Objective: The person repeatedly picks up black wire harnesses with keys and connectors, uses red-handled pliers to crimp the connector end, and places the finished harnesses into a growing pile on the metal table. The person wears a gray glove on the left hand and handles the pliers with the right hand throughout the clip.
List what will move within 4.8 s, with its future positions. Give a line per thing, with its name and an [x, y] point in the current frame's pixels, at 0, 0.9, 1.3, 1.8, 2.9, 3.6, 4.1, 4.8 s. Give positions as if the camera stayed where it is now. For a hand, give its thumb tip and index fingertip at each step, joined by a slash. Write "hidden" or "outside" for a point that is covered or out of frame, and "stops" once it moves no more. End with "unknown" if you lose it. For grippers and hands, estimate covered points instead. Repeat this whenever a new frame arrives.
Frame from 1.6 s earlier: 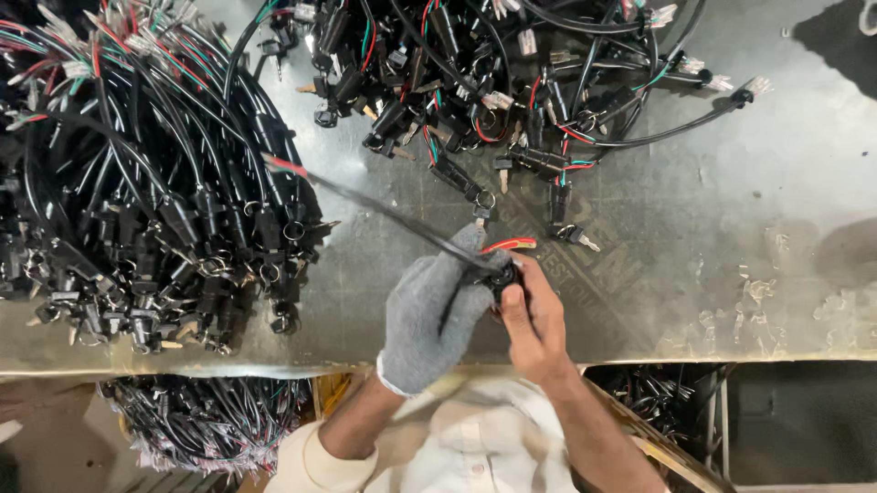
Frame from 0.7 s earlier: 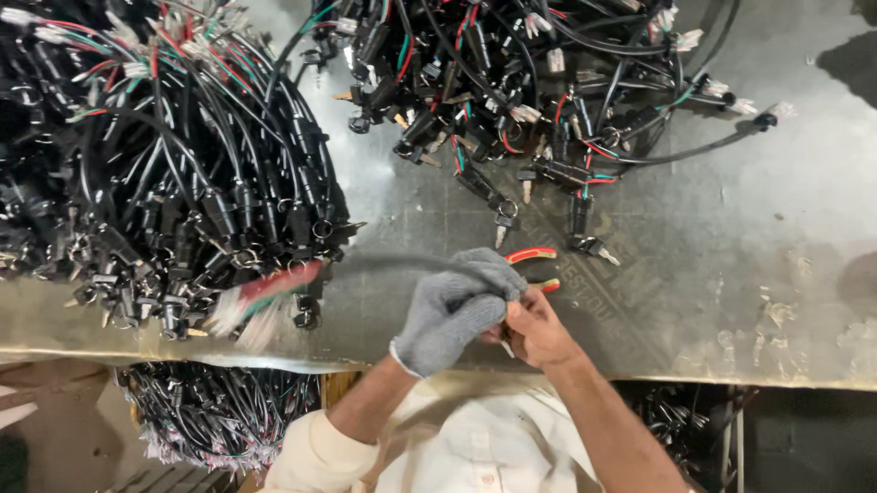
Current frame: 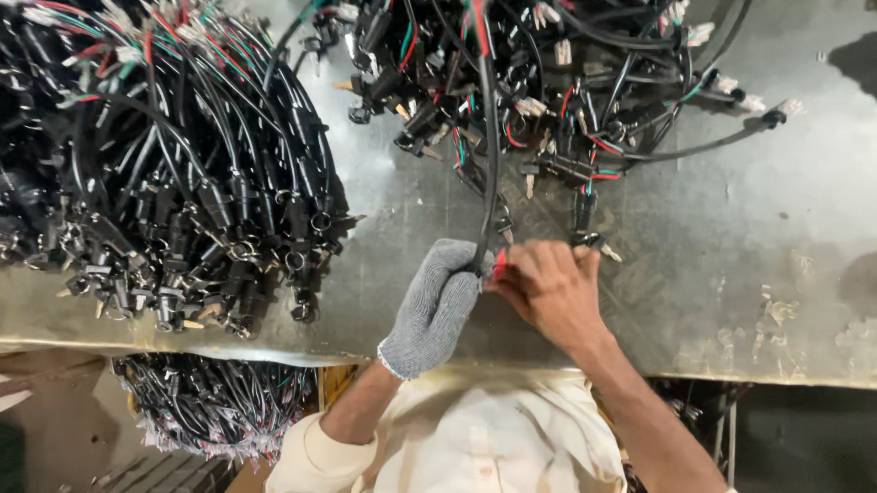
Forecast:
red-handled pliers: [502, 263] [529, 305] [521, 307] [523, 313] [501, 269] [518, 264] stops
black key-switch wire harness: [489, 212] [528, 268] [500, 249] [521, 245] [303, 228] hidden hidden hidden
black key-switch wire harness: [588, 185] [588, 185] [588, 185] [588, 185] [588, 185] [558, 262] [530, 297] [475, 325]
left hand: [469, 281]/[476, 260] [491, 354]/[488, 267] [491, 327]/[465, 261] [472, 316]/[474, 268] [316, 282]/[297, 199] [544, 292]/[532, 235] [484, 310]/[503, 309] [392, 246]/[447, 256]
right hand: [493, 293]/[512, 255] [511, 309]/[504, 282] [500, 320]/[513, 293] [514, 326]/[521, 303] [473, 310]/[504, 244] [582, 267]/[571, 256] [632, 236]/[580, 253] [484, 339]/[489, 328]

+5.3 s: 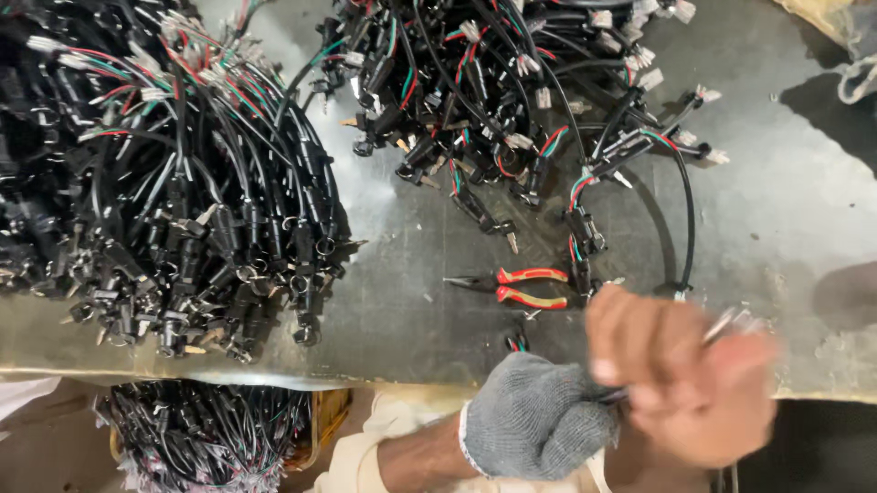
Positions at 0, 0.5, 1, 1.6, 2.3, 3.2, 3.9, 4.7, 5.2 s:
red-handled pliers: [507, 285] [507, 285] [507, 285] [507, 285] [507, 285] [507, 285] [505, 284] [518, 325] [508, 328]
black key-switch wire harness: [603, 394] [517, 264] [451, 276] [518, 262] [470, 272] [461, 343] [451, 260] [524, 319] [511, 283]
left hand: [597, 422]/[591, 417] [494, 306]/[493, 291] [497, 324]/[480, 292] [500, 319]/[482, 286] [487, 321]/[469, 282] [490, 405]/[501, 384] [442, 295]/[451, 265] [464, 333]/[472, 289] [488, 354]/[462, 284]
right hand: [775, 319]/[685, 388] [788, 235]/[670, 220] [498, 344]/[495, 302] [511, 323]/[508, 298] [505, 331]/[506, 306] [508, 392]/[484, 366] [483, 326]/[514, 263] [498, 328]/[517, 315] [494, 345]/[501, 315]

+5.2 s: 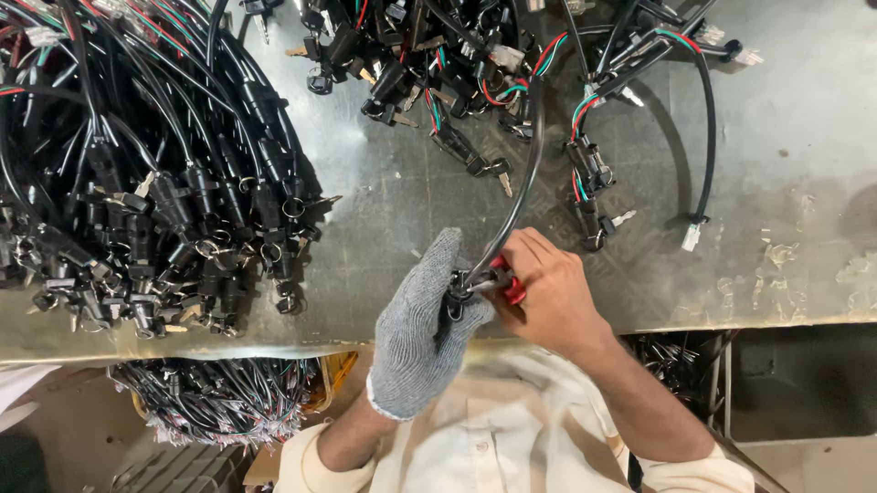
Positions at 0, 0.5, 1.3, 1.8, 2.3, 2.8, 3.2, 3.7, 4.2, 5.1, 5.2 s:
red-handled pliers: [506, 281] [513, 282] [504, 288] [515, 289] [490, 235] [497, 237] stops
black key-switch wire harness: [507, 229] [522, 227] [502, 266] [532, 278] [193, 173] [224, 89] stops
black key-switch wire harness: [577, 188] [577, 188] [577, 188] [577, 188] [577, 188] [557, 218] [517, 288] [474, 283] [492, 282] [631, 365] [639, 363]
left hand: [486, 306]/[452, 236] [458, 296]/[459, 240] [476, 307]/[471, 234] [473, 331]/[489, 262] [212, 246]/[161, 186] [511, 271]/[501, 206] [464, 291]/[479, 288] [395, 214]/[442, 210] [431, 262]/[460, 248] [618, 390]/[618, 363] [611, 384]/[593, 356]
right hand: [492, 291]/[499, 260] [499, 289]/[517, 266] [488, 300]/[494, 270] [494, 294]/[498, 269] [479, 250]/[522, 205] [521, 269]/[559, 236] [581, 226]/[521, 265] [470, 294]/[475, 281] [480, 296]/[489, 301] outside/[792, 352] outside/[865, 328]

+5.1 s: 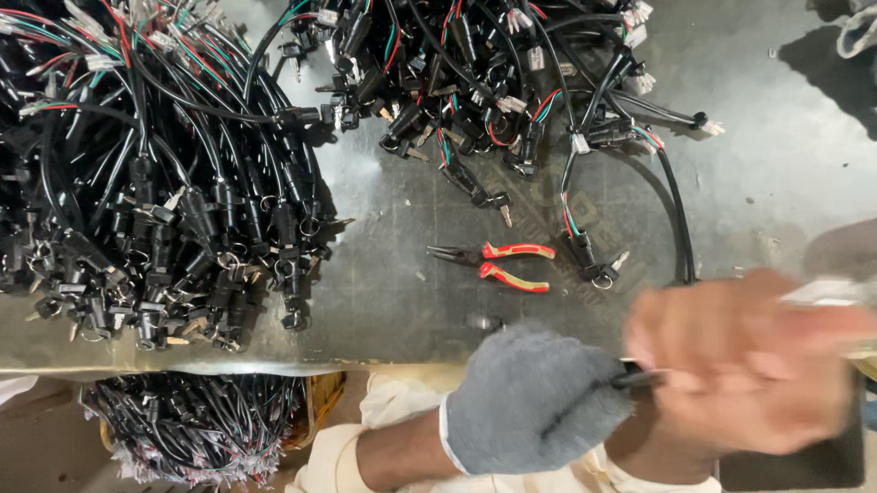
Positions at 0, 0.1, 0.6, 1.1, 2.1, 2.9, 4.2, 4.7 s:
black key-switch wire harness: [623, 381] [630, 383] [478, 240] [450, 317] [433, 342] [452, 247] [457, 270] [426, 228]
left hand: [611, 409]/[611, 384] [605, 404]/[588, 376] [467, 293]/[483, 263] [485, 326]/[477, 296] [490, 339]/[477, 302] [475, 321]/[466, 258] [479, 338]/[483, 318] [421, 291]/[427, 266]
right hand: [856, 356]/[766, 367] outside/[829, 354] [490, 286]/[460, 256] [487, 302]/[494, 266] [505, 331]/[491, 299] [499, 308]/[479, 300] [477, 345]/[465, 312] [460, 300]/[512, 238]

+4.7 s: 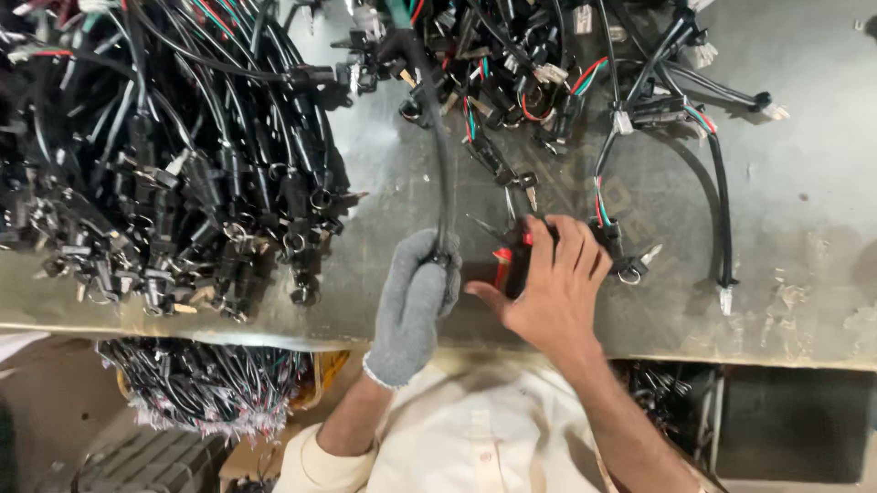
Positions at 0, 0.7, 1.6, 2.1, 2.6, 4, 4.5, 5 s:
red-handled pliers: [515, 249] [534, 288] [517, 295] [528, 313] [515, 304] [505, 263] [523, 256] [523, 256]
black key-switch wire harness: [444, 205] [522, 239] [518, 245] [526, 250] [543, 243] [402, 214] hidden hidden
black key-switch wire harness: [600, 167] [600, 167] [600, 167] [600, 167] [600, 167] [600, 167] [614, 244] [472, 396]
left hand: [434, 271]/[441, 245] [470, 284]/[490, 268] [494, 320]/[463, 257] [486, 316]/[469, 262] [469, 302]/[472, 246] [400, 249]/[369, 203] [545, 324]/[526, 239] [494, 280]/[515, 274]
right hand: [474, 283]/[535, 222] [509, 306]/[505, 267] [503, 311]/[511, 278] [526, 329]/[535, 301] [502, 322]/[515, 292] [479, 289]/[512, 240] [594, 256]/[597, 249] [448, 425]/[441, 377]

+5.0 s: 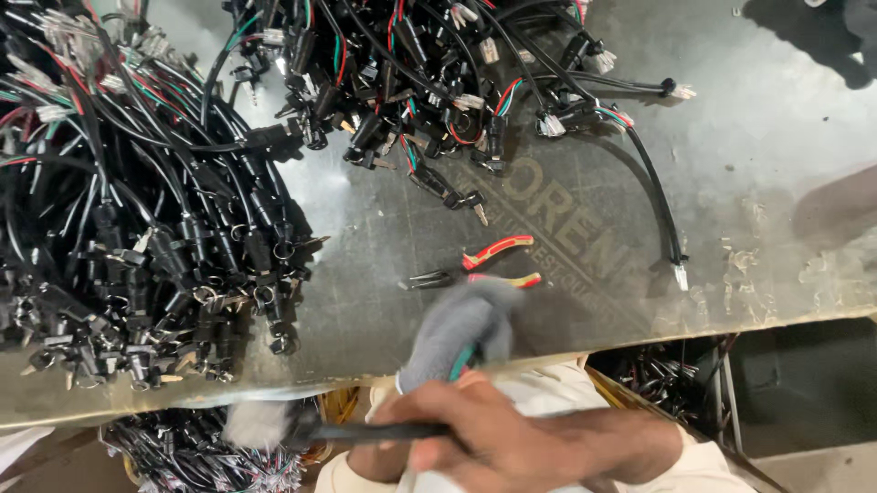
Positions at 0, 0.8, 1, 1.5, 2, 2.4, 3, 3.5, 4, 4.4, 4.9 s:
red-handled pliers: [474, 270] [474, 270] [474, 270] [474, 270] [474, 270] [474, 270] [474, 270] [474, 270] [474, 270] [549, 263] [503, 300]
black key-switch wire harness: [459, 411] [568, 376] [614, 389] [422, 255] [412, 315] [408, 290] [471, 250] [422, 313] [401, 222] [505, 251] [511, 280]
left hand: [467, 295]/[488, 286] [584, 376]/[590, 349] [606, 422]/[604, 399] [453, 298]/[455, 271] [475, 311]/[448, 291] [481, 316]/[462, 283] [493, 327]/[498, 277] [505, 349]/[504, 334] [418, 281]/[421, 252] [463, 320]/[480, 300] [456, 326]/[462, 323]
right hand: [440, 443]/[424, 397] [577, 362]/[589, 368] [789, 373]/[760, 384] [471, 297]/[454, 276] [491, 306]/[482, 277] [491, 317]/[489, 285] [507, 307]/[491, 294] [528, 344]/[486, 327] [466, 325]/[479, 256] [549, 265]/[526, 250] [503, 303]/[508, 285]

